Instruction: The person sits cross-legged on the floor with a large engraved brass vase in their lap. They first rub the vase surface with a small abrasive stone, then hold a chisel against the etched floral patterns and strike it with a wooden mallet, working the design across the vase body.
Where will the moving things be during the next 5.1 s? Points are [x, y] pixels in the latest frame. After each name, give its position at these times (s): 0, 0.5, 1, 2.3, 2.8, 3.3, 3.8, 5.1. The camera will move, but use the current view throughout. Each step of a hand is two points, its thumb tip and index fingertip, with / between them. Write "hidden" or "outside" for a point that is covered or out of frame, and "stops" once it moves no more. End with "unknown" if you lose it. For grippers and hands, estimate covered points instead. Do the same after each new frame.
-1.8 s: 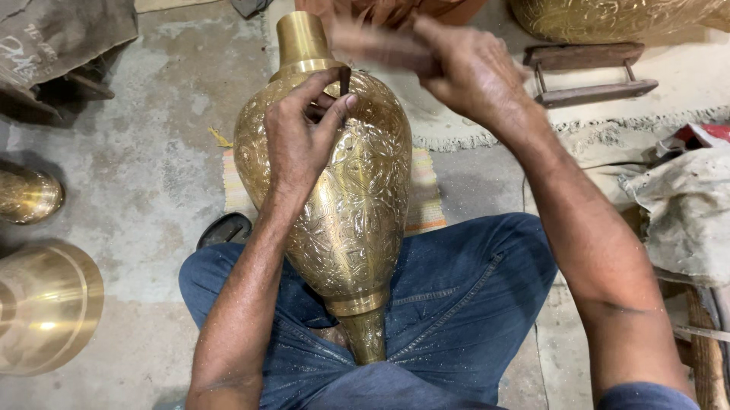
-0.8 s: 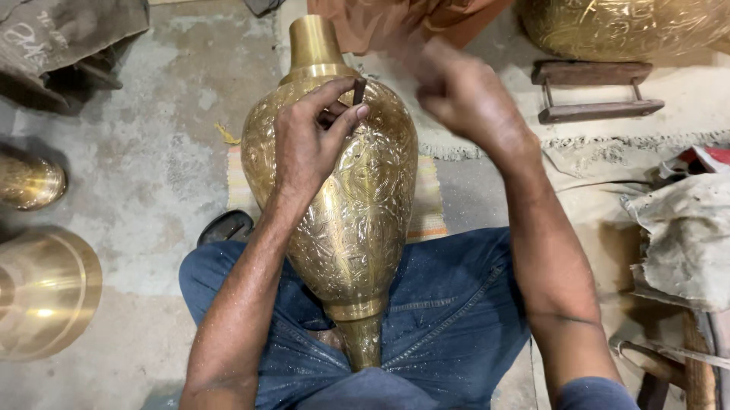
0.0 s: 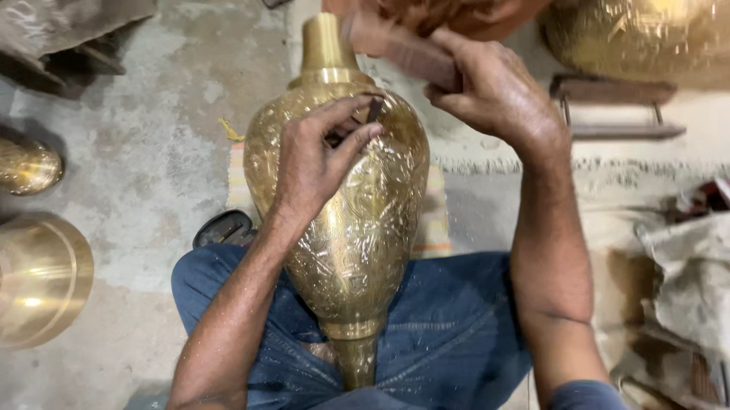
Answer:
small dark metal chisel: [374, 112] [349, 112] [349, 110] [355, 115] [356, 113] stops
wooden mallet stick: [431, 63] [411, 56] [439, 29] [410, 89] [411, 80] [433, 62] [430, 65] [427, 72]
left hand: [374, 131]/[368, 103] [359, 134]/[346, 104] [358, 129]/[346, 99] [361, 133]/[349, 101] [362, 134]/[349, 103] [362, 134]/[351, 103] [361, 137]/[351, 106] [361, 138]/[350, 118]
right hand: [434, 94]/[434, 57] [422, 83]/[416, 24] [417, 50]/[444, 12] [415, 95]/[420, 63] [410, 85]/[419, 68] [424, 91]/[425, 55] [413, 94]/[419, 63] [417, 87]/[426, 68]

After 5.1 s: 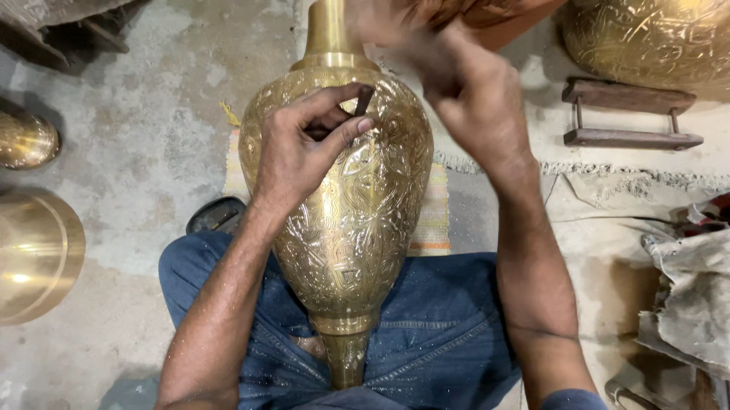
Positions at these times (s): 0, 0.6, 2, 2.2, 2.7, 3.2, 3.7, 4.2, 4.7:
small dark metal chisel: [364, 102] [362, 107] [351, 100] [357, 105] [357, 101] [356, 106] [248, 57] [326, 116] [335, 112]
wooden mallet stick: [436, 63] [414, 88] [422, 67] [432, 61] [447, 64] [418, 87] [440, 57] [429, 80] [442, 82]
left hand: [362, 127]/[352, 106] [365, 129]/[358, 98] [354, 118]/[347, 96] [354, 128]/[349, 101] [355, 125]/[349, 100] [357, 127]/[346, 112] [270, 62]/[257, 39] [338, 125]/[323, 100] [344, 131]/[332, 104]
right hand: [424, 78]/[434, 58] [426, 92]/[427, 77] [424, 77]/[431, 53] [432, 64]/[444, 41] [427, 75]/[437, 57] [426, 87]/[430, 75] [455, 78]/[455, 57] [436, 94]/[435, 68] [446, 88]/[447, 63]

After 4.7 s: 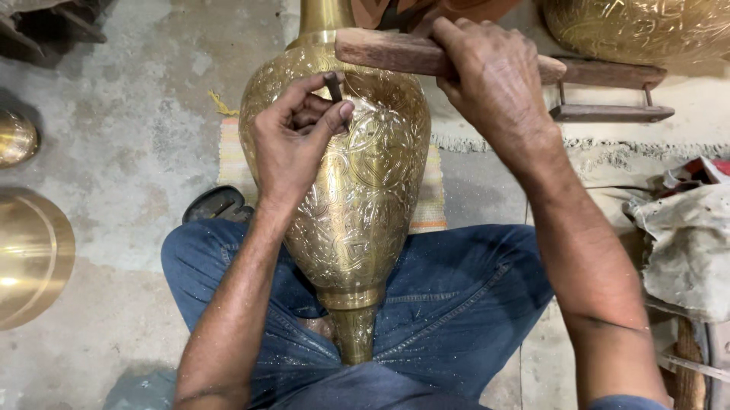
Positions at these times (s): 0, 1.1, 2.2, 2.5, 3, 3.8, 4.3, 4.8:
wooden mallet stick: [436, 58] hidden [404, 9] [415, 11] [407, 11] [411, 31] [408, 23] [407, 20]

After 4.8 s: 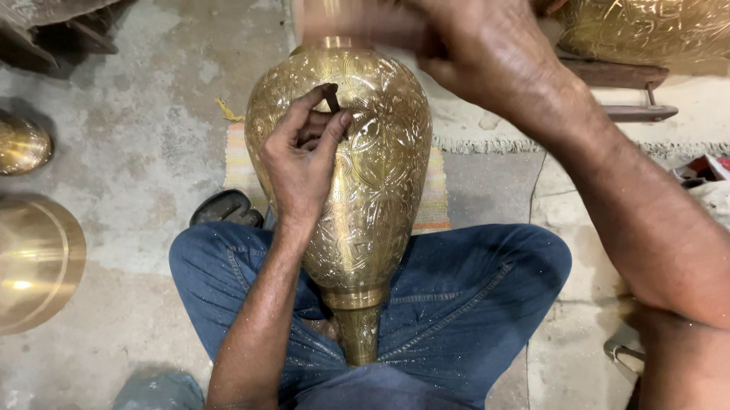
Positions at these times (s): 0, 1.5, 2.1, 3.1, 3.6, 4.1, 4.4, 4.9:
wooden mallet stick: [408, 25] [420, 61] [412, 57] [414, 54] [425, 68] [404, 28] [408, 31] [406, 46]
right hand: [427, 49]/[420, 27] [420, 59]/[410, 27] [418, 43]/[422, 33] [423, 65]/[417, 37] [429, 60]/[427, 44] [404, 52]/[403, 23] [407, 57]/[409, 26] [412, 57]/[412, 31]

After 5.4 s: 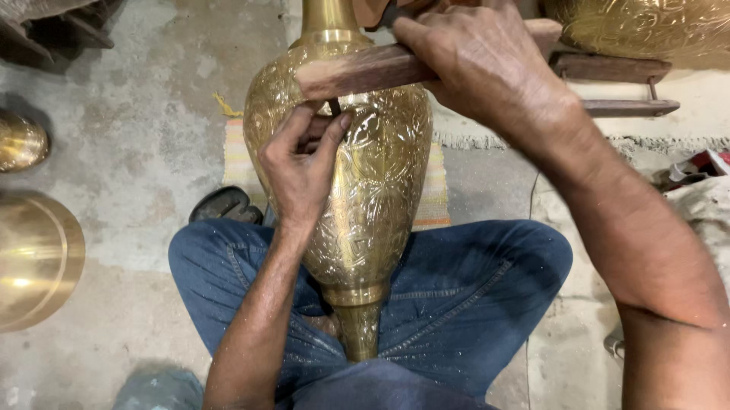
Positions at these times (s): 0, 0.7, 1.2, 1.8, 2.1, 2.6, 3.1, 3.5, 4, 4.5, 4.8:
small dark metal chisel: [334, 107] [336, 108] [336, 104] [338, 107] [317, 98] [323, 106] [334, 102] [334, 99] [335, 100] stops
wooden mallet stick: [415, 61] [415, 68] [412, 64] [414, 78] [419, 61] [421, 51] [411, 39] [422, 18] [411, 30] [413, 43] [414, 42]
left hand: [342, 123]/[325, 98] [344, 121]/[332, 95] [344, 125]/[336, 110] [345, 122]/[335, 96] [331, 111]/[318, 90] [337, 118]/[318, 94] [341, 119]/[328, 99] [345, 119]/[330, 92] [343, 119]/[329, 91] [344, 122]/[330, 94] [345, 123]/[332, 98]
right hand: [414, 58]/[409, 32] [420, 73]/[418, 36] [417, 74]/[416, 45] [416, 85]/[424, 55] [427, 70]/[426, 49] [420, 53]/[419, 31] [407, 40]/[407, 26] [416, 50]/[410, 18] [420, 53]/[418, 9] [419, 62]/[416, 32] [414, 66]/[410, 28]

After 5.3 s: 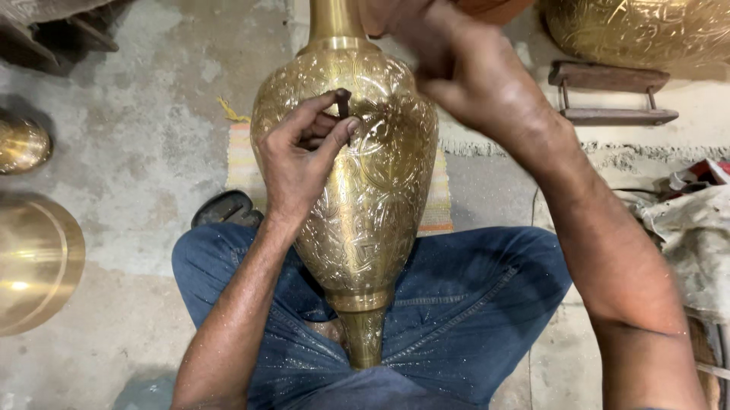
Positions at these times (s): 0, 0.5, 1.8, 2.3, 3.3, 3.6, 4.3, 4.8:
wooden mallet stick: [428, 43] [435, 45] [440, 50] [437, 56] [423, 93] [435, 66] [442, 68] [457, 73]
right hand: [423, 72]/[425, 28] [423, 79]/[424, 49] [429, 77]/[425, 22] [416, 93]/[428, 58] [430, 95]/[436, 76] [434, 93]/[445, 67] [441, 96]/[451, 74] [442, 104]/[450, 85]

